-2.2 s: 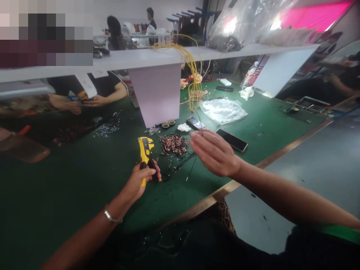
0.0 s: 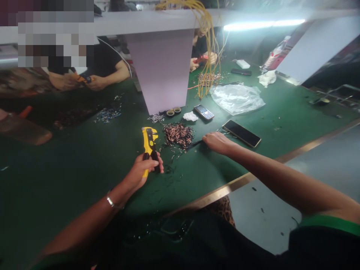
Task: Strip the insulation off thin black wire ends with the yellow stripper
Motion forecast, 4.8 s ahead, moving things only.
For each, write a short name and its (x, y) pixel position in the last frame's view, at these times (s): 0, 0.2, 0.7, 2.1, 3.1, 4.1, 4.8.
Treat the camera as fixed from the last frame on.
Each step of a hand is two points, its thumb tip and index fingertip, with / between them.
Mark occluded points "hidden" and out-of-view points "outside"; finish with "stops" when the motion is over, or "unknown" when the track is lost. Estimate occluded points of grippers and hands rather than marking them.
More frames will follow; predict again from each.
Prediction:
yellow and black wire stripper: (150, 146) (150, 145) (148, 142) (152, 143) (160, 149) (160, 150) (168, 149)
bundle of thin black wires: (201, 142) (204, 142) (210, 137) stops
thin black wire: hidden hidden hidden (192, 144) (188, 154) (189, 155) (188, 176)
left hand: (159, 163)/(160, 156) (158, 164)/(160, 156) (153, 162)/(160, 151) (153, 169)/(163, 152) (164, 170)/(167, 159) (167, 167)/(162, 164) (167, 169)/(165, 164)
right hand: (208, 142)/(208, 144) (210, 143)/(208, 143) (182, 147)/(179, 148) (183, 141)/(178, 143) (180, 149)/(174, 154) (178, 150)/(175, 157) (163, 161)/(171, 160)

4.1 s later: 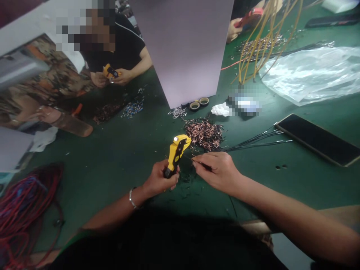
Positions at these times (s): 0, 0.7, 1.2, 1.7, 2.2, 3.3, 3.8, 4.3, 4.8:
yellow and black wire stripper: (175, 155) (184, 155) (189, 151) (187, 152) (177, 148) (180, 152) (180, 151) (176, 147) (177, 147)
thin black wire: (210, 170) (207, 197) (210, 194) (210, 198) (221, 194) (231, 201) (230, 200) (224, 194) (232, 182)
left hand: (182, 178)/(177, 172) (183, 179)/(180, 173) (194, 177)/(191, 167) (196, 184)/(194, 165) (183, 176)/(189, 163) (188, 175)/(188, 169) (189, 171)/(185, 171) (188, 168)/(184, 166) (181, 173)/(191, 161)
right hand: (196, 162)/(191, 168) (176, 172)/(187, 171) (181, 165)/(192, 165) (181, 170)/(193, 168) (203, 156)/(203, 170) (201, 158)/(193, 160) (200, 158)/(198, 164) (199, 157)/(195, 162) (210, 145)/(203, 146)

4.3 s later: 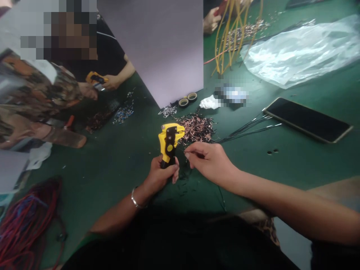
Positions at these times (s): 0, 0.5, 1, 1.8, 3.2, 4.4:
thin black wire: (218, 187) (224, 174) (225, 165) (224, 164) (225, 163) hidden
left hand: (182, 165)/(179, 164) (174, 172)/(184, 158) (165, 169)/(184, 162) (162, 177)/(183, 171) (173, 176)/(179, 172) (180, 175)/(179, 171)
right hand: (191, 153)/(188, 158) (199, 140)/(194, 142) (201, 137)/(196, 139) (200, 138)/(198, 141) (199, 138)/(197, 141) (188, 147)/(193, 136)

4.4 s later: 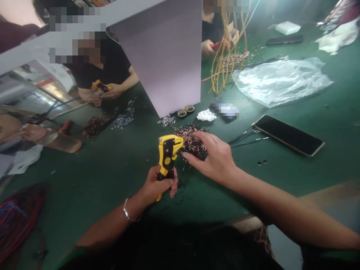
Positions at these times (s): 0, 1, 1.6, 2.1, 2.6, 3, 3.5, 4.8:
yellow and black wire stripper: (167, 160) (177, 158) (177, 158) (175, 158) (170, 157) (164, 153) (154, 148) (147, 144)
left hand: (177, 182)/(176, 178) (186, 186)/(179, 186) (191, 192)/(186, 179) (186, 183)/(181, 181) (182, 184)/(180, 177) (177, 177)/(172, 176) (168, 174)/(168, 166) (166, 165)/(163, 158)
right hand: (185, 154)/(190, 145) (171, 173)/(181, 175) (174, 171)/(185, 175) (176, 164)/(184, 171) (190, 147)/(188, 146) (190, 146)/(189, 146) (192, 145)/(193, 147) (190, 156)/(191, 158)

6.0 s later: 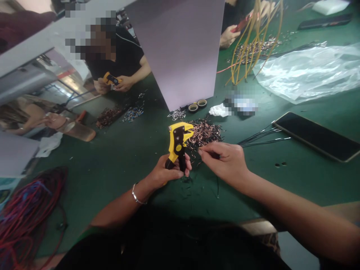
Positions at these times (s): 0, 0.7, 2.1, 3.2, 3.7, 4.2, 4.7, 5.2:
yellow and black wire stripper: (178, 147) (178, 148) (173, 145) (176, 148) (175, 149) (175, 150) (174, 148) (183, 153)
thin black wire: (217, 178) (219, 184) (218, 167) (219, 164) (219, 163) (219, 164) (219, 166) hidden
left hand: (186, 176)/(188, 160) (187, 171)/(187, 162) (175, 176)/(187, 165) (175, 177)/(186, 171) (178, 177)/(184, 171) (180, 178)/(182, 172) (183, 175)/(183, 171) (194, 181)/(188, 181)
right hand: (203, 150)/(199, 159) (201, 153)/(197, 162) (203, 141)/(200, 142) (203, 141)/(199, 142) (203, 141)/(200, 142) (202, 141)/(200, 145) (207, 138)/(204, 137) (173, 171)/(183, 172)

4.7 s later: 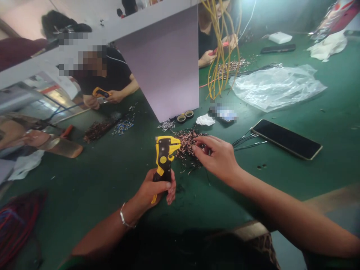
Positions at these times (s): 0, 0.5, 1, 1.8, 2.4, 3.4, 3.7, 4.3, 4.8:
yellow and black wire stripper: (164, 160) (172, 164) (177, 164) (175, 164) (166, 162) (151, 152) (151, 150) (154, 152) (156, 152)
thin black wire: (207, 173) hidden hidden hidden (209, 168) (209, 167) (208, 174) (209, 177) (211, 166)
left hand: (173, 186)/(174, 181) (185, 191)/(179, 191) (189, 193)/(182, 199) (186, 193)/(181, 200) (181, 187)/(175, 184) (167, 172)/(163, 170) (166, 168)/(163, 165) (170, 173)/(166, 169) (169, 175)/(168, 170)
right hand: (194, 147)/(192, 147) (163, 182)/(174, 182) (167, 178)/(176, 187) (167, 177)/(181, 188) (192, 149)/(189, 147) (194, 149)/(191, 149) (191, 158)/(187, 159) (188, 167)/(185, 170) (195, 149)/(195, 152)

